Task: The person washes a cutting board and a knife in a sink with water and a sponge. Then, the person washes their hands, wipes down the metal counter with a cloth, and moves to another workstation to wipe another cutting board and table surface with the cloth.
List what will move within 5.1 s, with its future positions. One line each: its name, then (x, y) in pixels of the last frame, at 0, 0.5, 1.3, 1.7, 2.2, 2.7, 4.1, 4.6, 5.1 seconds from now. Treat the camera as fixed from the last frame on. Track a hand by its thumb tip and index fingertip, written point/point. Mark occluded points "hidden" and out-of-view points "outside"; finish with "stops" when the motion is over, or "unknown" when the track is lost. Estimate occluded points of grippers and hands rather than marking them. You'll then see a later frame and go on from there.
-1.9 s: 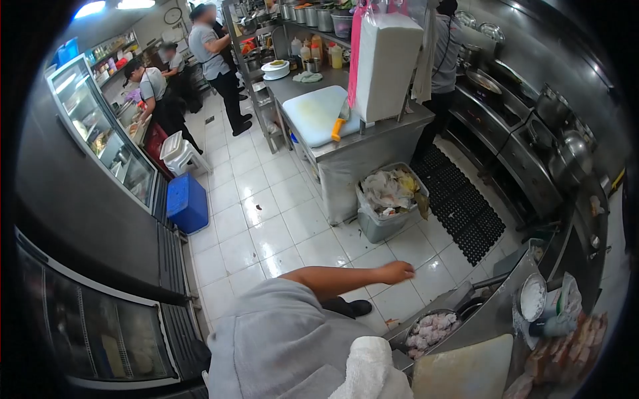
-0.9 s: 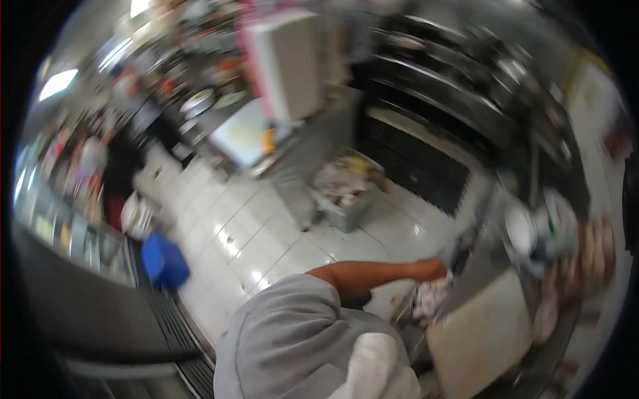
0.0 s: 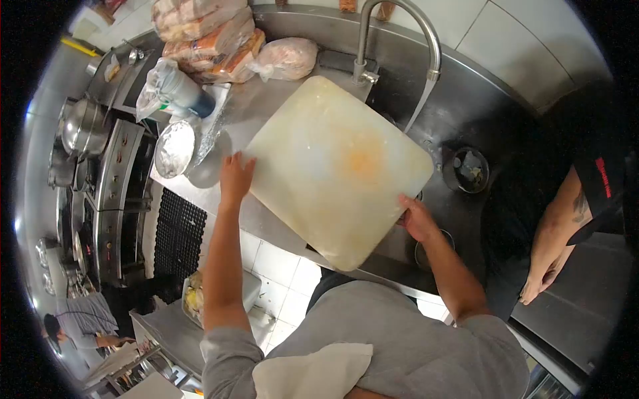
stained white cutting board: (337, 172) (372, 169) (379, 180) (425, 171) (424, 158) (420, 154) (429, 177) (431, 180) (427, 170)
green and gray sponge: (470, 168) (470, 168) (470, 168) (470, 168) (473, 161) (475, 161) (405, 176) (419, 209) (405, 226)
left hand: (255, 160)/(244, 150) (289, 207)/(278, 202) (319, 205)/(322, 193) (356, 192)/(348, 181) (367, 187)/(360, 180) (371, 183)/(365, 179) (375, 190)/(369, 181) (375, 188)/(370, 179) (370, 175)/(364, 168)
right hand: (402, 192)/(393, 191) (432, 135)/(428, 138) (398, 137)/(400, 141) (379, 147)/(387, 139) (467, 162)/(471, 164) (469, 160)/(480, 166) (405, 176)/(408, 168) (415, 214)/(422, 208) (404, 228)/(412, 223)

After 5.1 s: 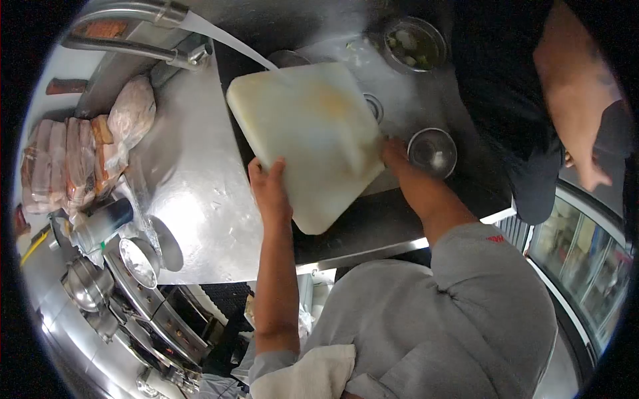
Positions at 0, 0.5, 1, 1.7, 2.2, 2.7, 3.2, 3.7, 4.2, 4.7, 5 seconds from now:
stained white cutting board: (308, 142) (300, 140) (301, 137) (295, 129) (299, 126) (288, 110) (299, 87) (293, 103) (286, 100) (303, 102) (302, 111)
green and gray sponge: (382, 148) (348, 112) (348, 87) (274, 58) (289, 43) (250, 63) (310, 47) (356, 109) (321, 135) (348, 116) (378, 128)
left hand: (280, 159)/(271, 152) (276, 156)/(266, 149) (278, 156)/(266, 149) (276, 139)/(259, 130) (286, 141)/(262, 135) (277, 117)/(257, 113) (293, 60)/(275, 59) (267, 72)/(248, 79) (264, 63)/(248, 77) (281, 88)/(279, 84) (275, 109)/(274, 104)
right hand: (383, 151)/(388, 139) (349, 109)/(347, 105) (354, 85)/(355, 72) (279, 66)/(272, 53) (289, 42)/(290, 35) (273, 74)/(263, 59) (313, 58)/(309, 47) (354, 102)/(349, 91) (336, 128)/(323, 111) (351, 112)/(345, 99) (374, 116)/(373, 106)

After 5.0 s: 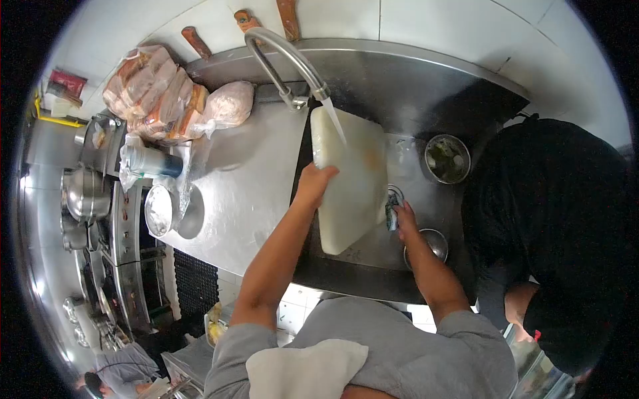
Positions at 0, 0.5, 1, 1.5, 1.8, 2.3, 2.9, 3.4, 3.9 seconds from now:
stained white cutting board: (349, 178) (320, 209) (283, 237) (265, 251) (260, 254) (282, 239) (284, 240) (284, 235) (337, 186)
green and gray sponge: (392, 212) (412, 128) (346, 160) (351, 175) (397, 106) (409, 200) (435, 182) (446, 161) (446, 161)
left hand: (335, 168)/(334, 164) (289, 208)/(289, 200) (246, 252)/(249, 240) (218, 275)/(222, 261) (208, 282)/(213, 267) (217, 274)/(224, 262) (218, 273)/(224, 260) (218, 266)/(226, 254) (291, 185)/(296, 174)
right hand: (394, 204)/(396, 196) (412, 130)/(416, 120) (343, 174)/(340, 155) (347, 191)/(343, 169) (388, 126)/(389, 102) (408, 198)/(413, 194) (451, 174)/(442, 173) (349, 181)/(343, 191) (411, 165)/(399, 171)

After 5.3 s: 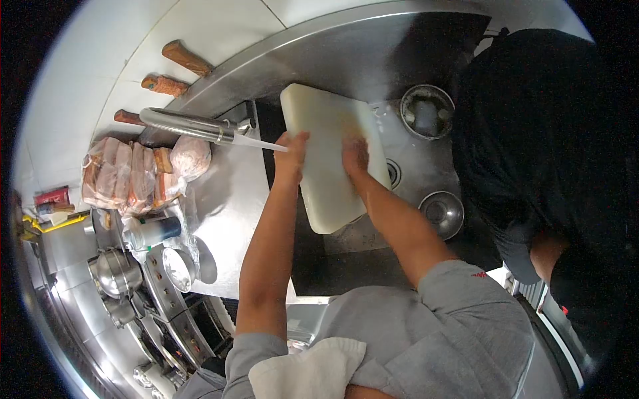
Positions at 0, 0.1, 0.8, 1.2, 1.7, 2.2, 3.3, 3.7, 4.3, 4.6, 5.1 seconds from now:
stained white cutting board: (334, 158) (332, 153) (330, 200) (279, 261) (277, 270) (262, 265) (246, 252) stops
left hand: (307, 132)/(302, 130) (315, 135)/(308, 128) (281, 236)/(273, 223) (225, 326)/(222, 310) (242, 317)/(247, 307) (260, 322)/(252, 315) (366, 348)/(361, 344) (338, 346)/(339, 343) (336, 345)/(337, 342) (346, 346)/(348, 343) (353, 354)/(354, 350)
right hand: (343, 137)/(358, 133) (337, 126)/(350, 123) (376, 174)/(371, 180) (334, 204)/(333, 205) (283, 227)/(292, 222) (295, 209)/(297, 204) (257, 142)/(260, 147) (242, 132)/(242, 134) (230, 118)/(235, 120) (228, 122)/(236, 119) (239, 103)/(242, 106)

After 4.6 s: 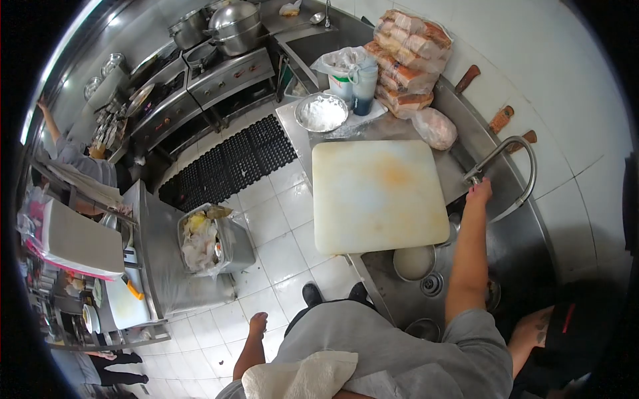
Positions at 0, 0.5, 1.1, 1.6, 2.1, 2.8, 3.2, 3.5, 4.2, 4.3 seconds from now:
metal bowl of white powder: (323, 113) (323, 113) (323, 113) (324, 113) (269, 131) (174, 364) (171, 383) (167, 379) (171, 379) (173, 379)
metal faucet handle: (475, 181) (474, 178) (457, 179) (457, 179) hidden hidden hidden hidden hidden hidden
left hand: (265, 312)/(266, 311) (259, 321)/(259, 320) (226, 315)/(229, 315) (208, 318)/(212, 319) (228, 362)/(232, 363) (265, 392)/(268, 389) (259, 393)/(261, 389) (237, 383)/(240, 379) (245, 381)/(248, 377) (244, 384)/(247, 380)
right hand: (485, 175)/(481, 176) (487, 174)/(481, 174) (375, 153)/(373, 152) (319, 124)/(314, 128) (276, 158)/(277, 158) (179, 356)/(180, 356) (172, 373)/(176, 375) (168, 369)/(171, 371) (171, 369)/(175, 370) (173, 370)/(176, 371)

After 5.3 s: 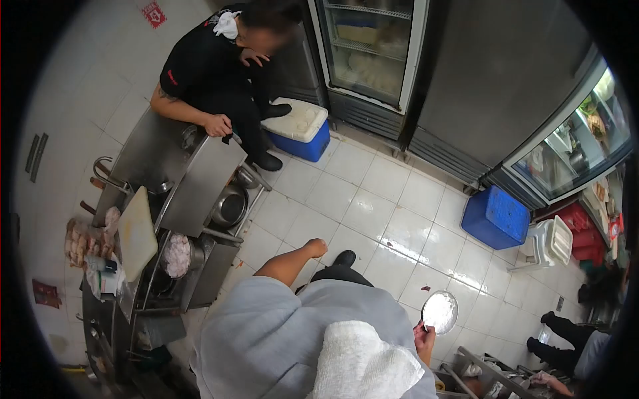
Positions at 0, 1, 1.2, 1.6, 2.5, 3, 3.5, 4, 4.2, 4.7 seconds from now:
metal bowl of white powder: (439, 312) (475, 324) (495, 332) (523, 348) (525, 380) (515, 392) stops
left hand: (326, 246)/(324, 247) (387, 241)/(379, 243) (443, 224)/(439, 224) (512, 240)/(507, 239) (542, 271)/(539, 270) (542, 262)/(539, 259) stops
right hand: (427, 323)/(425, 318) (464, 330)/(464, 325) (485, 335)/(484, 332) (516, 346)/(516, 343) (523, 377)/(523, 374) outside outside (508, 398)/outside stops

